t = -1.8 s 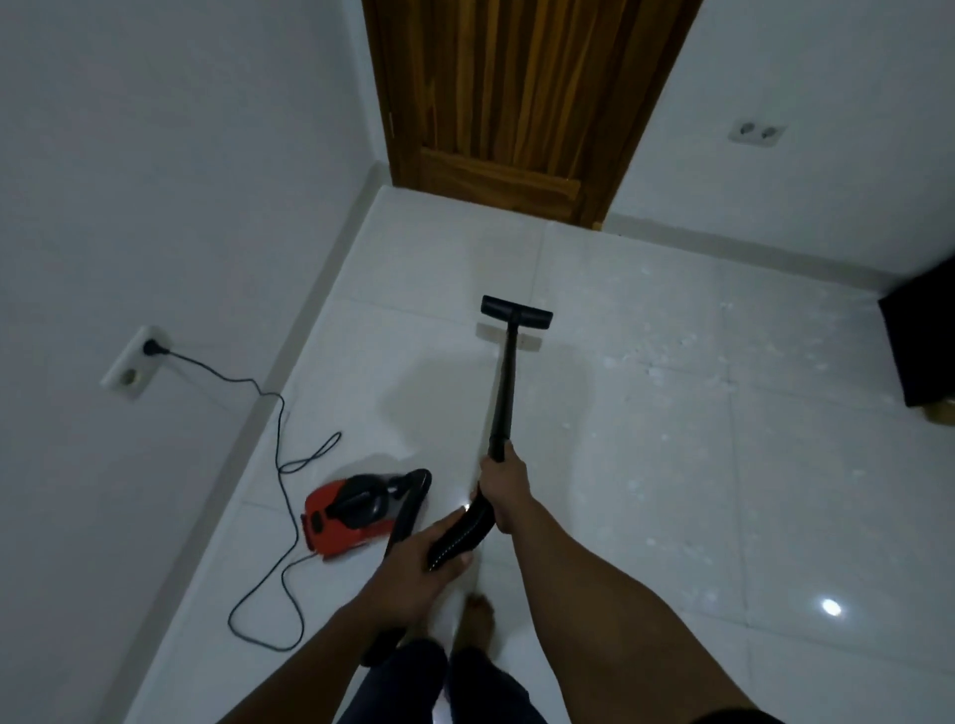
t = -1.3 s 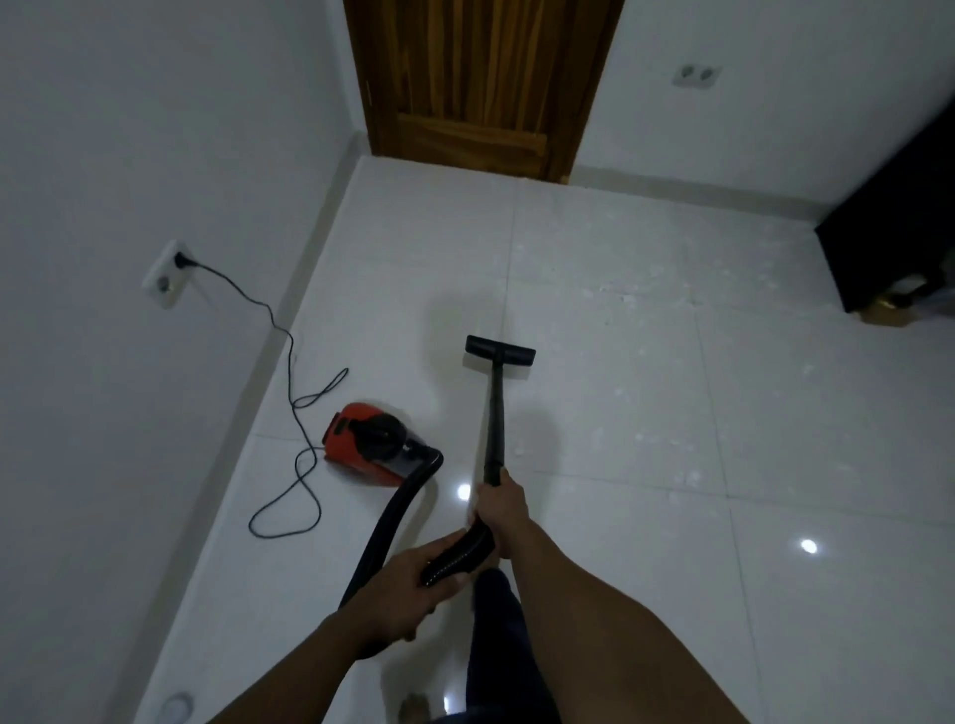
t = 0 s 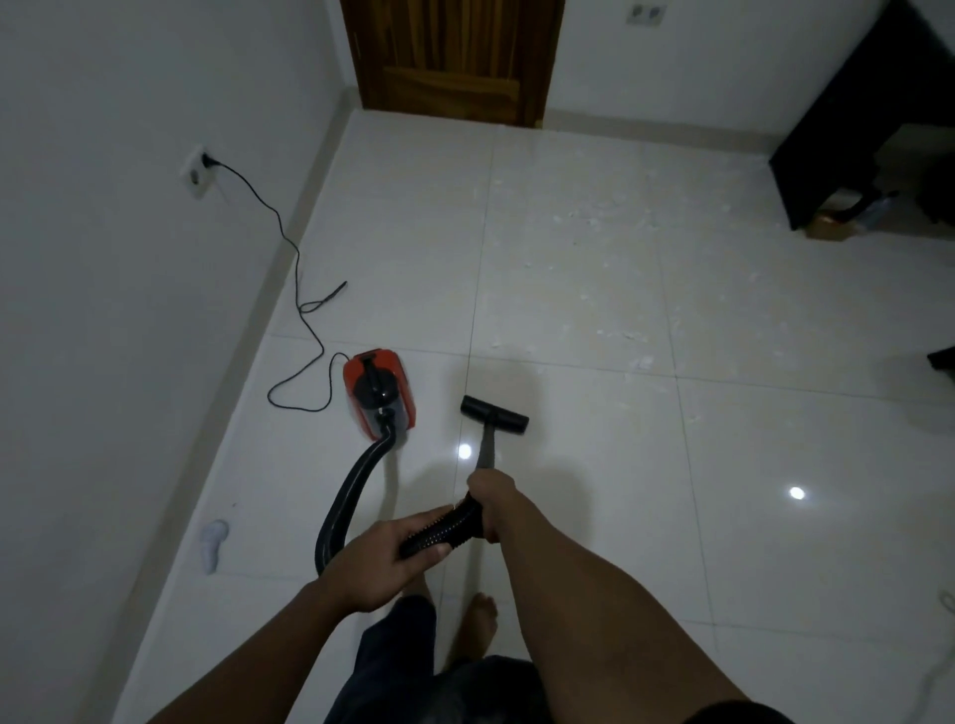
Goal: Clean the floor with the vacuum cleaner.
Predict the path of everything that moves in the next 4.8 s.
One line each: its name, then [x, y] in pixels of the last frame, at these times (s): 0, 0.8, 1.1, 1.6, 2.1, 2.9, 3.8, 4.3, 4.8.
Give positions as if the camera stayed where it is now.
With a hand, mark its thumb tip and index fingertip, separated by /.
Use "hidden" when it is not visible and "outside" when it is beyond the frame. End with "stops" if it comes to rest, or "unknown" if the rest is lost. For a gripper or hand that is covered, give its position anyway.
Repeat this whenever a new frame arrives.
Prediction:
black vacuum wand with floor nozzle: [486, 455] [486, 375] [481, 303] [487, 227] [496, 158] [470, 73] [475, 27] [479, 16] [480, 17]
left hand: [450, 546]/[458, 500] [482, 445]/[486, 408] [472, 355]/[476, 328] [476, 262]/[483, 238] [496, 181]/[496, 167] [453, 82]/[457, 73] [465, 44]/[462, 31] [470, 22]/[463, 20] [472, 28]/[465, 24]
right hand: [474, 490]/[467, 491] [488, 413]/[487, 421] [480, 350]/[482, 361] [488, 276]/[491, 285] [493, 203]/[497, 214] [468, 109]/[472, 123] [470, 59]/[475, 67] [473, 54]/[478, 60] [472, 51]/[480, 55]

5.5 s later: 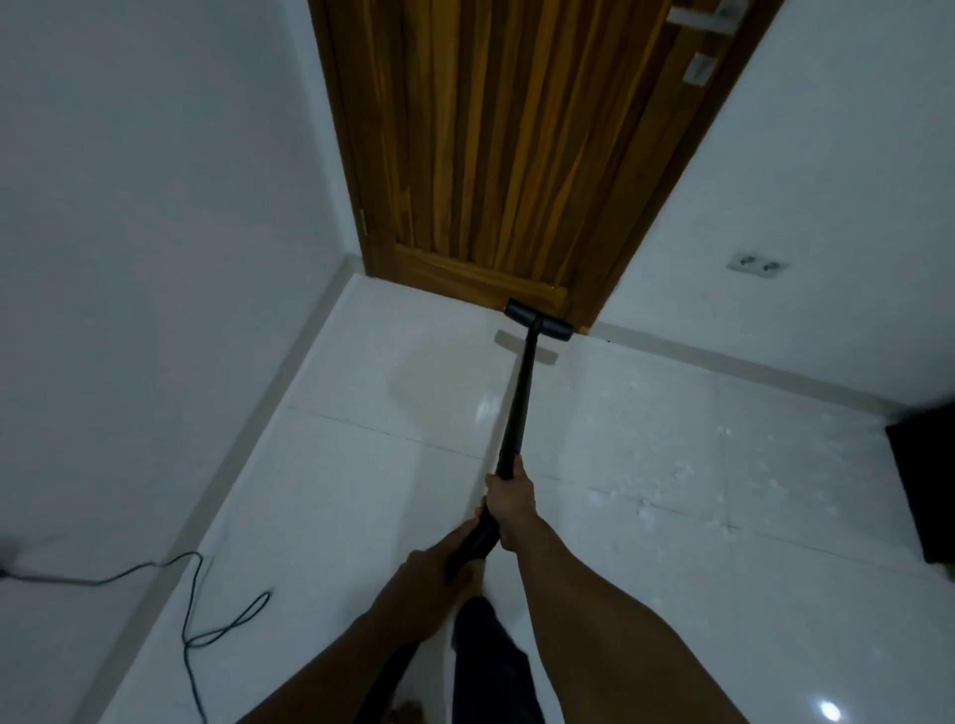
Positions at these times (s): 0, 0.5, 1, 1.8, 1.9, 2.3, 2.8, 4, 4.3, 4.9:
black vacuum wand with floor nozzle: [516, 417] [530, 655] outside hidden hidden hidden hidden outside outside outside
left hand: [475, 558]/[481, 510] outside outside unknown
right hand: [490, 476]/[520, 453] [497, 714]/[518, 656] outside unknown

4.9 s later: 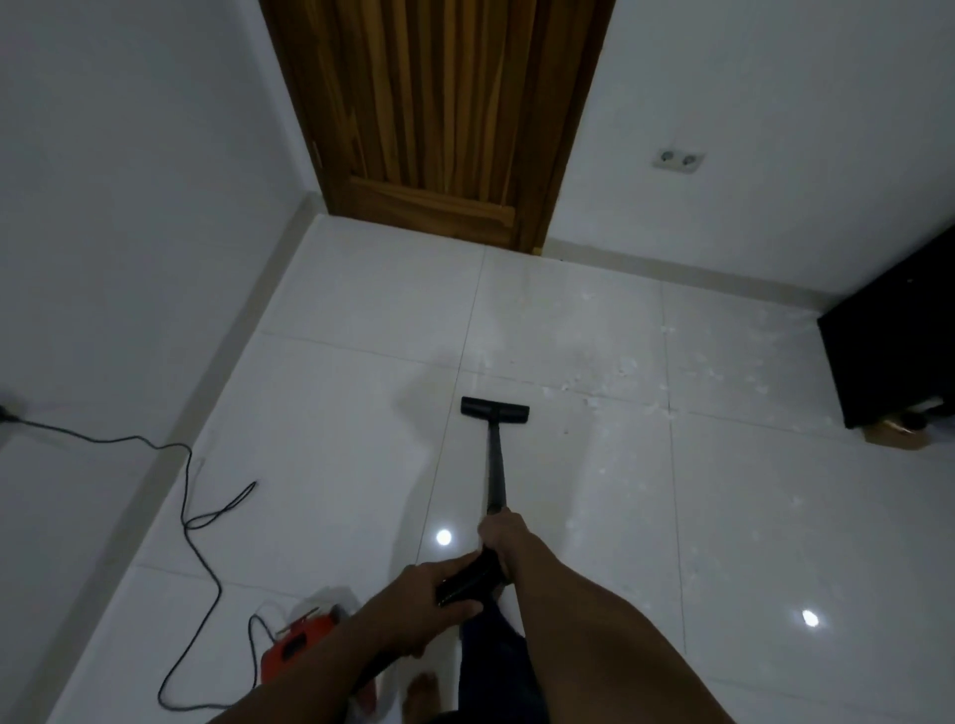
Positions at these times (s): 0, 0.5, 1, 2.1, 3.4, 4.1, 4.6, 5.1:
black vacuum wand with floor nozzle: [495, 470] [530, 354] [510, 266] [521, 182] [549, 308] [597, 618] outside outside
red vacuum cleaner canister: [310, 652] [310, 652] hidden hidden hidden [428, 705] outside outside
left hand: [481, 600]/[486, 547] [511, 435]/[506, 405] [494, 321]/[488, 301] [509, 225]/[505, 208] [519, 404]/[521, 367] outside outside outside
right hand: [484, 529]/[491, 530] [513, 404]/[528, 396] [498, 306]/[507, 315] [512, 227]/[522, 225] [517, 365]/[539, 352] [554, 693]/[571, 643] outside outside

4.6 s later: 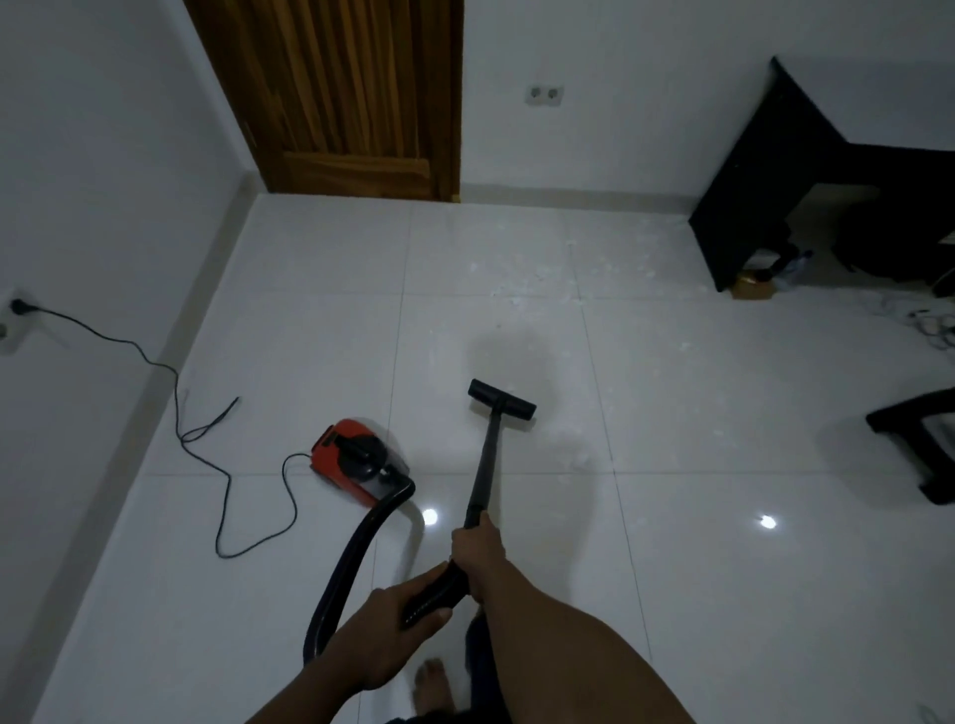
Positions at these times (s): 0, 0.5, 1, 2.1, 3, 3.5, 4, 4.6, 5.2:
black vacuum wand with floor nozzle: [485, 470] [550, 633] outside [627, 576] [610, 445] [555, 356] [520, 303] [519, 229] [501, 198]
red vacuum cleaner canister: [357, 461] [387, 567] [379, 535] [379, 535] [379, 535] [379, 535] [379, 535] [425, 318] hidden
left hand: [452, 605]/[456, 558] outside outside outside/[623, 672] [676, 553]/[645, 519] [593, 434]/[582, 411] [538, 354]/[536, 331] [527, 273]/[523, 254] [505, 226]/[499, 228]
right hand: [456, 535]/[477, 510] [512, 686]/[521, 657] outside [605, 636]/[612, 625] [616, 501]/[612, 482] [558, 407]/[564, 401] [520, 353]/[526, 356] [514, 276]/[524, 268] [495, 235]/[502, 239]

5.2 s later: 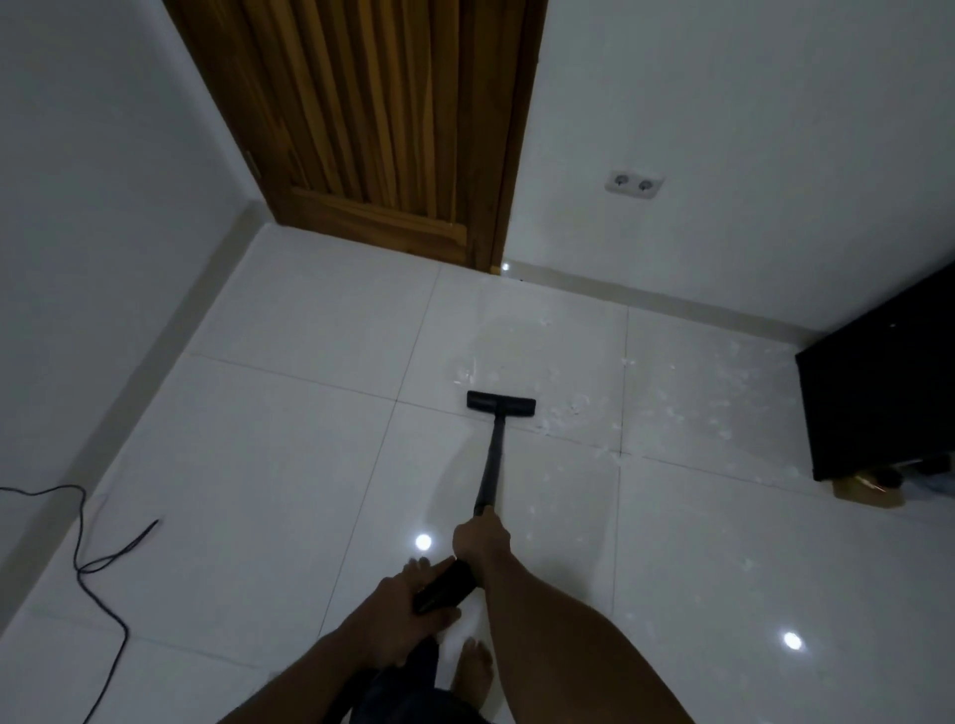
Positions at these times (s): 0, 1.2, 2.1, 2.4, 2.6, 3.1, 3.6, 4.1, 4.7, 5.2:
black vacuum wand with floor nozzle: [491, 470] [510, 293] [494, 234] [491, 257] [482, 283] [479, 376] [506, 618] outside outside outside
left hand: [461, 609]/[461, 572] [485, 365]/[479, 343] [484, 288]/[474, 267] [477, 321]/[471, 295] [463, 352]/[459, 319] [437, 505]/[439, 454] outside outside unknown
right hand: [468, 529]/[487, 512] [491, 344]/[509, 336] [483, 272]/[495, 268] [480, 303]/[489, 297] [469, 332]/[480, 326] [459, 435]/[479, 414] [479, 688]/[504, 633] outside outside outside

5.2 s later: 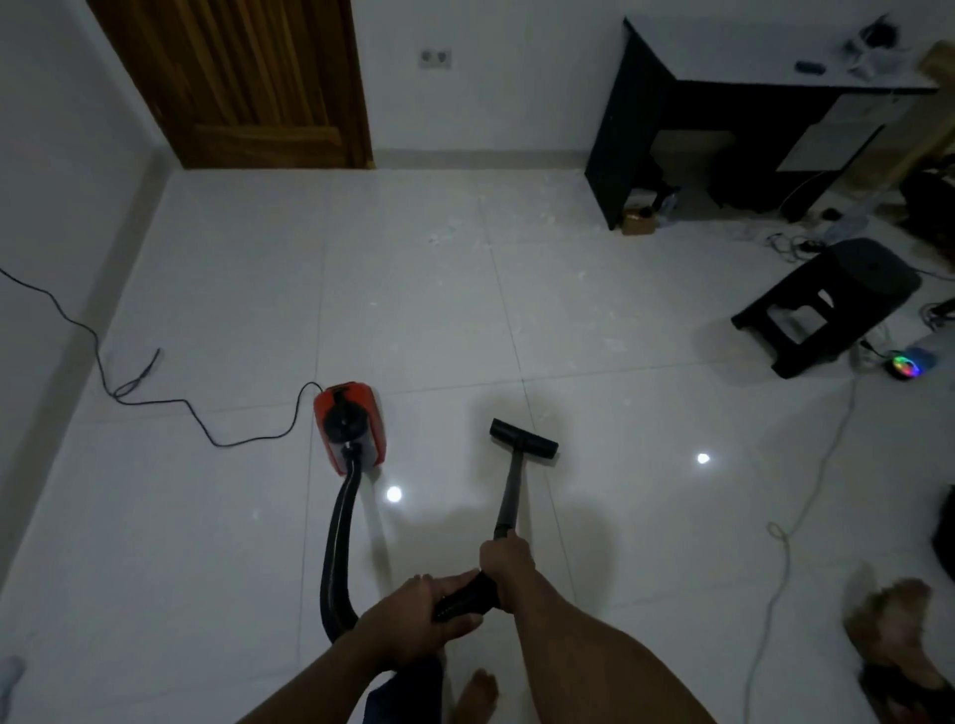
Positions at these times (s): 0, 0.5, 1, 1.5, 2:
black vacuum wand with floor nozzle: [510, 496] [521, 500] [512, 432] [546, 361] [547, 315]
left hand: [484, 614]/[490, 567] [501, 608]/[504, 561] [504, 519]/[505, 485] [556, 425]/[546, 409] [561, 368]/[549, 347]
right hand: [492, 548]/[504, 538] [504, 552]/[513, 547] [493, 483]/[511, 473] [533, 411]/[545, 398] [532, 362]/[541, 352]

